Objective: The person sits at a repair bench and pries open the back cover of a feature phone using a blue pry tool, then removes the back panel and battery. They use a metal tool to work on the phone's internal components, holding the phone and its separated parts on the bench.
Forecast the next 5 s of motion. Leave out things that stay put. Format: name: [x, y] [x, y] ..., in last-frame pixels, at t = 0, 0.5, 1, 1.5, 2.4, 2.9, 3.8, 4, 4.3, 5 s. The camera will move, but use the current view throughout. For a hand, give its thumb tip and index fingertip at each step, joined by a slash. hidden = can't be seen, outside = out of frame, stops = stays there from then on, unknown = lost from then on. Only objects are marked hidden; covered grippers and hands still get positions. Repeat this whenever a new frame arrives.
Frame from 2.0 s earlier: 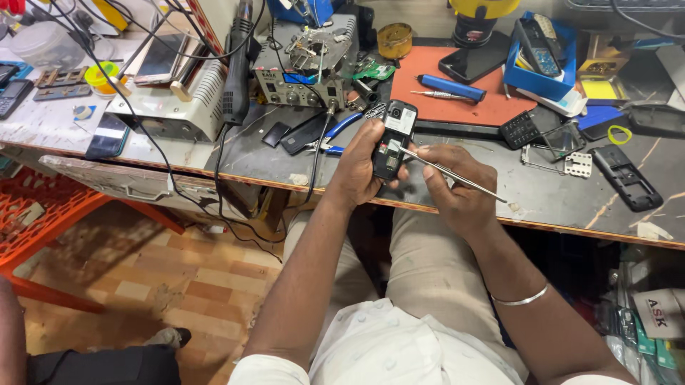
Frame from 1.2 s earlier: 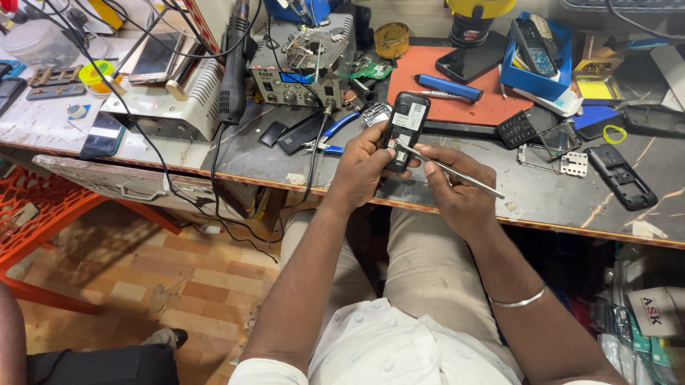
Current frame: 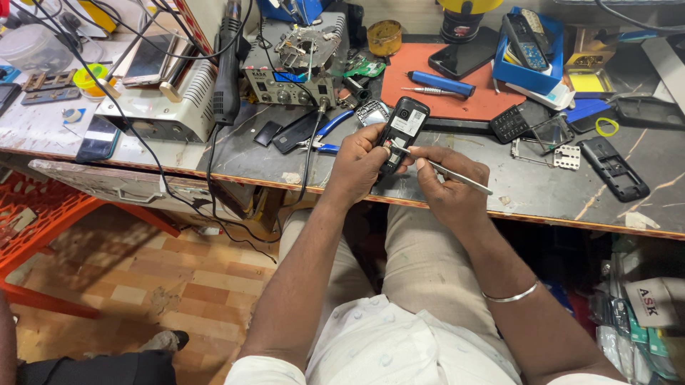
black feature phone with covers removed: [400, 133] [398, 133] [398, 131] [383, 123] [370, 125] [393, 126] [385, 131] stops
curved-tip metal tweezers: [442, 170] [437, 172] [435, 174] [432, 177] [448, 167] [461, 155] [443, 173] [440, 175] [438, 176] [435, 178]
left hand: [388, 151]/[405, 133] [387, 157]/[404, 131] [386, 153]/[401, 131] [379, 132]/[380, 118] [373, 132]/[347, 109] [395, 137]/[380, 118] [389, 144]/[379, 137] stops
right hand: [421, 160]/[415, 148] [418, 167]/[410, 153] [415, 168]/[408, 155] [413, 169]/[409, 157] [427, 158]/[425, 143] [440, 147]/[434, 134] [422, 163]/[419, 149] [419, 164]/[416, 150] stops

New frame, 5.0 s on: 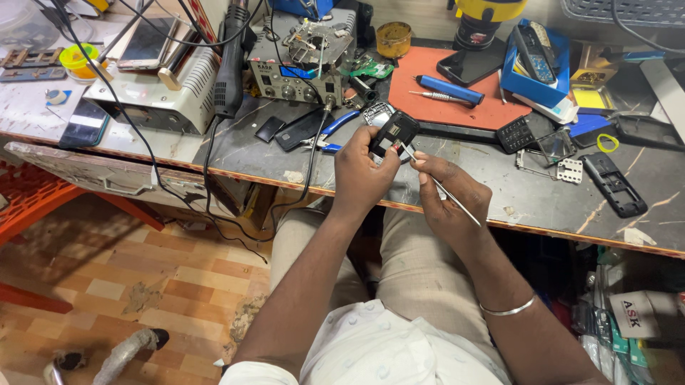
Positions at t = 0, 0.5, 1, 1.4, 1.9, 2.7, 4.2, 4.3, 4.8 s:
black feature phone with covers removed: [392, 135] [399, 123] [419, 98] [399, 84] [412, 145] [407, 157] [395, 149] [394, 150] [405, 144]
curved-tip metal tweezers: [441, 186] [474, 174] [472, 169] [477, 166] [445, 129] [428, 118] hidden hidden hidden
left hand: [395, 148]/[385, 138] [399, 135]/[388, 126] [406, 105]/[413, 95] [391, 96]/[391, 83] [407, 147]/[405, 139] [401, 141]/[393, 142] [378, 127]/[403, 133] [375, 129]/[401, 133] [384, 128]/[410, 124]
right hand: [422, 171]/[419, 159] [456, 159]/[453, 147] [456, 156]/[449, 144] [461, 156]/[458, 146] [423, 149]/[431, 142] [415, 149]/[432, 145] [392, 249]/[385, 245] [367, 289]/[367, 270] [341, 292]/[331, 283]

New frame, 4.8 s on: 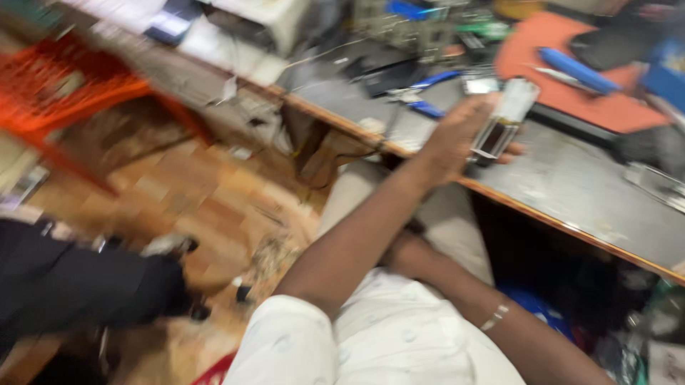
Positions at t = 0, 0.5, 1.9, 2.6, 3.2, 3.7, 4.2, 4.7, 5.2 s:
black feature phone with covers removed: [503, 123] [420, 193] hidden [370, 198] [402, 209] [422, 204] [507, 125] [531, 134] [529, 133]
curved-tip metal tweezers: hidden hidden hidden hidden hidden hidden hidden [130, 153] [317, 143]
left hand: [488, 98]/[515, 102] [420, 186]/[417, 174] outside/[78, 189] [39, 133]/[73, 143] [145, 131]/[175, 147] [134, 146]/[175, 162] [112, 132]/[143, 146] [115, 139]/[130, 137] [320, 154]/[332, 150]
right hand: [376, 255]/[368, 244] [445, 211]/[424, 216] unknown

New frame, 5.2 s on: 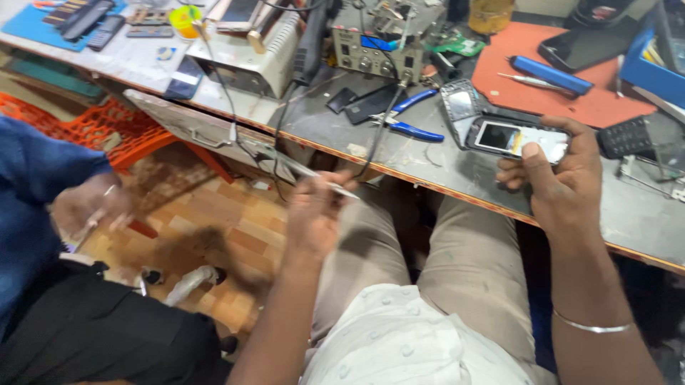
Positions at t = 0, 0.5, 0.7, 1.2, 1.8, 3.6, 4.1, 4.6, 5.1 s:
black feature phone with covers removed: [518, 141] [492, 162] [513, 168] [486, 156] [491, 158] [503, 154] stops
curved-tip metal tweezers: [312, 174] [444, 133] [470, 127] [652, 141] [525, 69] hidden [515, 63] stops
left hand: [316, 184]/[328, 179] [468, 140]/[474, 153] [499, 141]/[501, 157] [474, 161]/[472, 115] [476, 148]/[466, 116] [486, 147]/[480, 117] stops
right hand: [531, 146]/[546, 124] [526, 168]/[552, 139] [509, 178]/[529, 158] [587, 159]/[592, 151] [538, 77]/[556, 66] unknown

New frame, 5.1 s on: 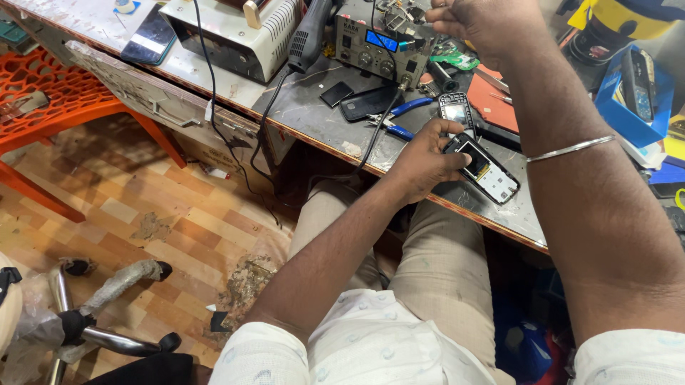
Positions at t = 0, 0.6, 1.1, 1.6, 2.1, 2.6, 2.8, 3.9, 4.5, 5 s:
black feature phone with covers removed: [484, 169] [481, 169] [482, 169] [479, 167] [475, 169] [451, 163] [449, 165] [450, 169] [476, 171] [460, 140]
thin metal tool with teal end: hidden hidden hidden hidden [562, 91] [537, 189] [524, 187] [507, 164] [560, 155] [511, 188]
left hand: [468, 158]/[462, 130] [466, 159]/[461, 132] [465, 157]/[461, 131] [464, 156]/[459, 130] [467, 157]/[466, 135] [458, 136]/[463, 137] [454, 138]/[457, 137] [454, 128]/[465, 139] [478, 179]/[479, 145] [439, 134]/[451, 117]
right hand: [445, 2]/[438, 2] [446, 4]/[441, 14] [456, 13]/[445, 7] outside [530, 99]/[540, 94] [518, 181]/[532, 180] [504, 180]/[517, 179] [493, 158]/[502, 159] [541, 147]/[538, 138] [496, 161]/[500, 165]

